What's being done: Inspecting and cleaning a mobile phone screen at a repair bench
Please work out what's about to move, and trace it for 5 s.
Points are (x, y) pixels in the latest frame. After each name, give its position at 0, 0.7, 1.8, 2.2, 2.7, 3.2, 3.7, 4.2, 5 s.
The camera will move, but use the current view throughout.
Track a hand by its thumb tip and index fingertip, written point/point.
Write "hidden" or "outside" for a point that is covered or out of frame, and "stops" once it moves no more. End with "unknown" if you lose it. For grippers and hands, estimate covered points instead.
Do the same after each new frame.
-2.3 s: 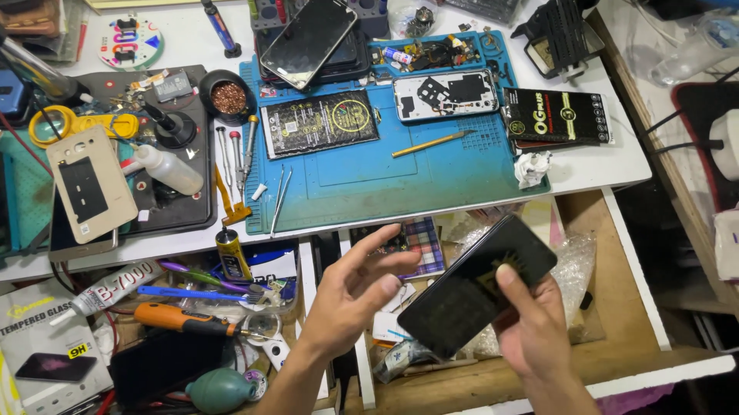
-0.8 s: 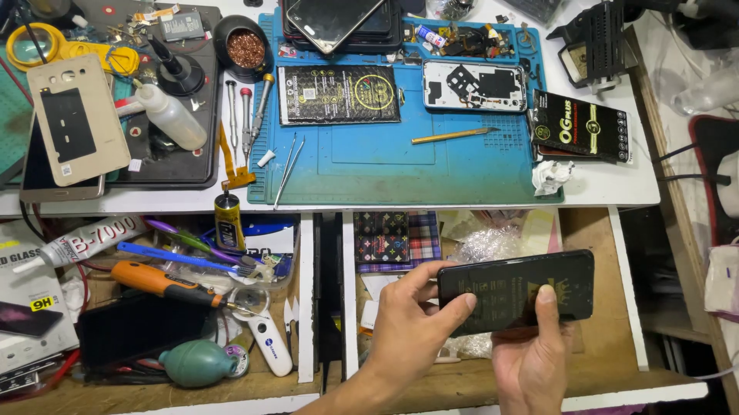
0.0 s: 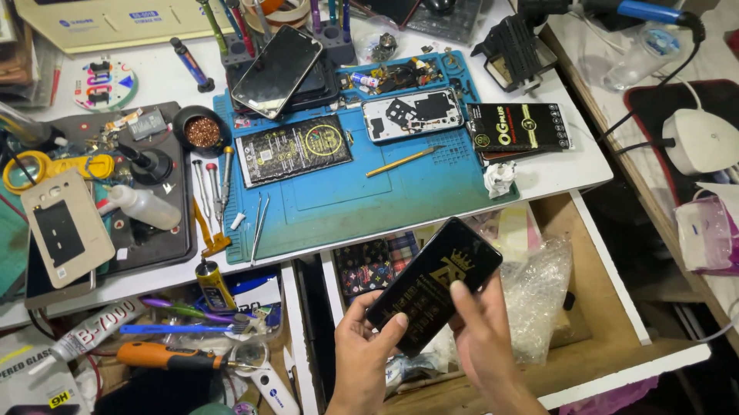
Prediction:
black smartphone with gold-printed screen film: (434, 286) (421, 311) (393, 295) (401, 293) (404, 291) (407, 294) (409, 293) (412, 297) (431, 310)
left hand: (403, 316)/(389, 298) (405, 343)/(384, 298) (388, 289)/(377, 256) (401, 286)/(393, 253) (403, 285)/(399, 257) (407, 288)/(402, 259) (408, 287)/(404, 260) (413, 292)/(411, 263) (426, 315)/(428, 279)
right hand: (453, 286)/(473, 245) (415, 333)/(428, 262) (426, 340)/(421, 275) (438, 337)/(432, 271) (458, 342)/(482, 253) (456, 346)/(468, 258) (454, 346)/(443, 275) (460, 360)/(468, 272) (429, 378)/(435, 293)

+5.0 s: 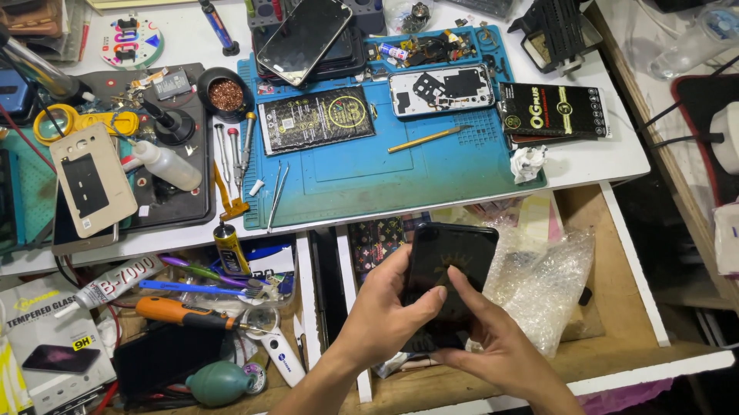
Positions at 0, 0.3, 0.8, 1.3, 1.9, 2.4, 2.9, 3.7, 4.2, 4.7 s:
black smartphone with gold-printed screen film: (447, 288) (447, 290) (457, 267) (514, 228) (517, 226) (422, 293) (407, 310) (413, 314) stops
left hand: (442, 290)/(447, 255) (440, 293)/(450, 258) (458, 269)/(436, 192) (370, 245)/(374, 215) (383, 267)/(376, 229) (368, 241)/(433, 277) (348, 251)/(440, 260) (352, 254)/(439, 245) (352, 254)/(437, 220) (350, 254)/(439, 221)
right hand: (438, 356)/(451, 273) (432, 346)/(441, 272) (439, 319)/(467, 230) (496, 252)/(541, 191) (497, 243)/(546, 191) (411, 351)/(454, 238) (412, 370)/(447, 246) (426, 374)/(452, 254) stops

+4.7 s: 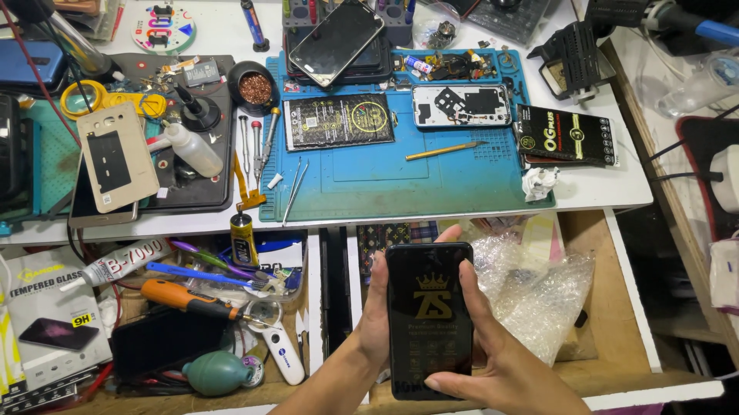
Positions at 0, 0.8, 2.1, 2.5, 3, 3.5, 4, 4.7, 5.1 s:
black smartphone with gold-printed screen film: (431, 320) (430, 320) (431, 320) (431, 320) (435, 318) (481, 278) (500, 213) (434, 242) (400, 246)
left hand: (377, 253)/(460, 231) (377, 252)/(462, 230) (376, 255)/(462, 230) (374, 256)/(464, 229) (367, 254)/(444, 219) (349, 244)/(396, 217) (348, 291)/(351, 303) (354, 273)/(330, 234) (442, 285)/(370, 207)
right hand: (433, 383)/(464, 264) (430, 380)/(461, 265) (431, 382)/(454, 268) (431, 381)/(450, 272) (434, 380)/(450, 271) (459, 335)/(503, 238) (458, 244)/(527, 191) (414, 284)/(434, 225) (429, 302)/(395, 250)

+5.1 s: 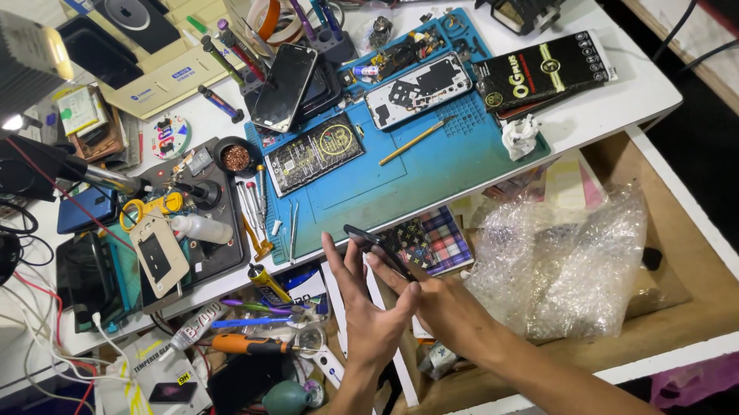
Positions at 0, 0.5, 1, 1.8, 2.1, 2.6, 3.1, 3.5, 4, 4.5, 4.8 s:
black smartphone with gold-printed screen film: (381, 255) (382, 258) (383, 261) (382, 262) (385, 265) (383, 318) (377, 336) (378, 339) stops
left hand: (410, 286)/(323, 235) (410, 275)/(328, 235) (403, 278)/(330, 234) (390, 284)/(322, 236) (387, 292)/(322, 242) (305, 287)/(387, 238) (293, 301)/(382, 240) (289, 304)/(381, 238) (289, 304)/(389, 234) (288, 306)/(386, 234) (288, 304)/(392, 236)
right hand: (431, 298)/(372, 262) (431, 294)/(373, 266) (404, 297)/(380, 263) (444, 300)/(373, 262) (447, 304)/(374, 264) (413, 371)/(359, 305) (411, 393)/(355, 326) (410, 395)/(356, 325) stops

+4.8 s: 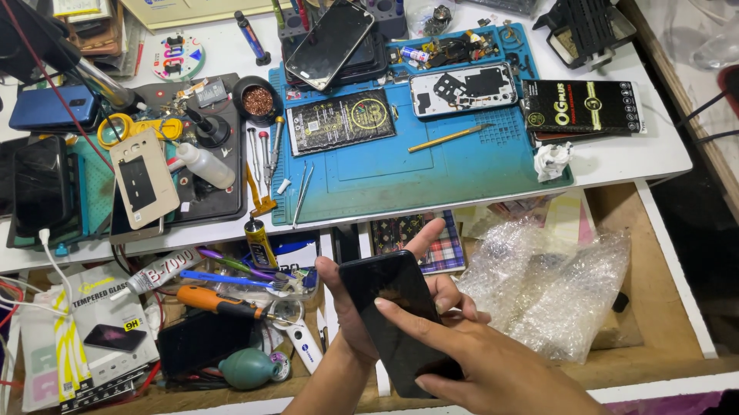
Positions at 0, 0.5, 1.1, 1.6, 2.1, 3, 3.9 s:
left hand: (319, 264)/(443, 220) (319, 268)/(435, 219) (321, 269)/(435, 219) (318, 269)/(428, 217) (318, 270)/(428, 215) (315, 276)/(428, 221) (316, 279)/(438, 230)
right hand: (421, 386)/(381, 302) (422, 386)/(381, 305) (421, 387)/(378, 306) (421, 385)/(380, 305) (422, 385)/(382, 308) (421, 383)/(375, 318) (420, 399)/(376, 330)

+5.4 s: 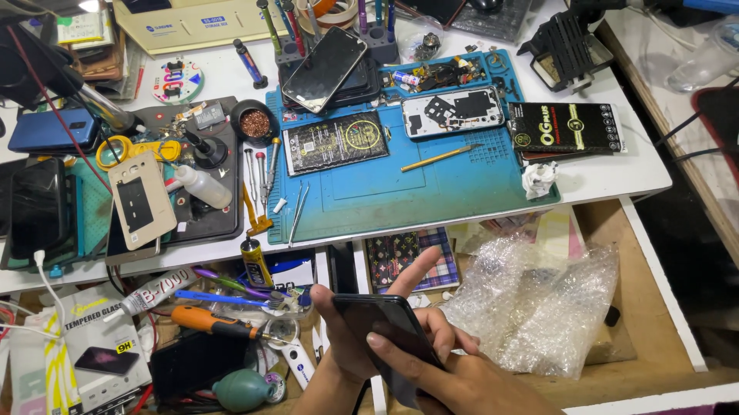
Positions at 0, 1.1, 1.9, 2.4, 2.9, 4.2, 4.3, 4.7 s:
black smartphone with gold-printed screen film: (390, 347) (391, 348) (391, 348) (390, 347) (389, 347) (410, 340) (409, 344) (406, 348)
left hand: (313, 293)/(439, 250) (312, 294)/(442, 255) (316, 293)/(441, 255) (317, 292)/(443, 253) (315, 290)/(439, 257) (327, 273)/(443, 248) (323, 281)/(443, 252) (324, 289)/(442, 253)
right hand: (425, 399)/(379, 347) (422, 405)/(376, 346) (420, 402)/(376, 343) (427, 404)/(377, 345) (415, 412)/(378, 344) (426, 401)/(395, 318) (425, 403)/(392, 327) (423, 405)/(389, 330)

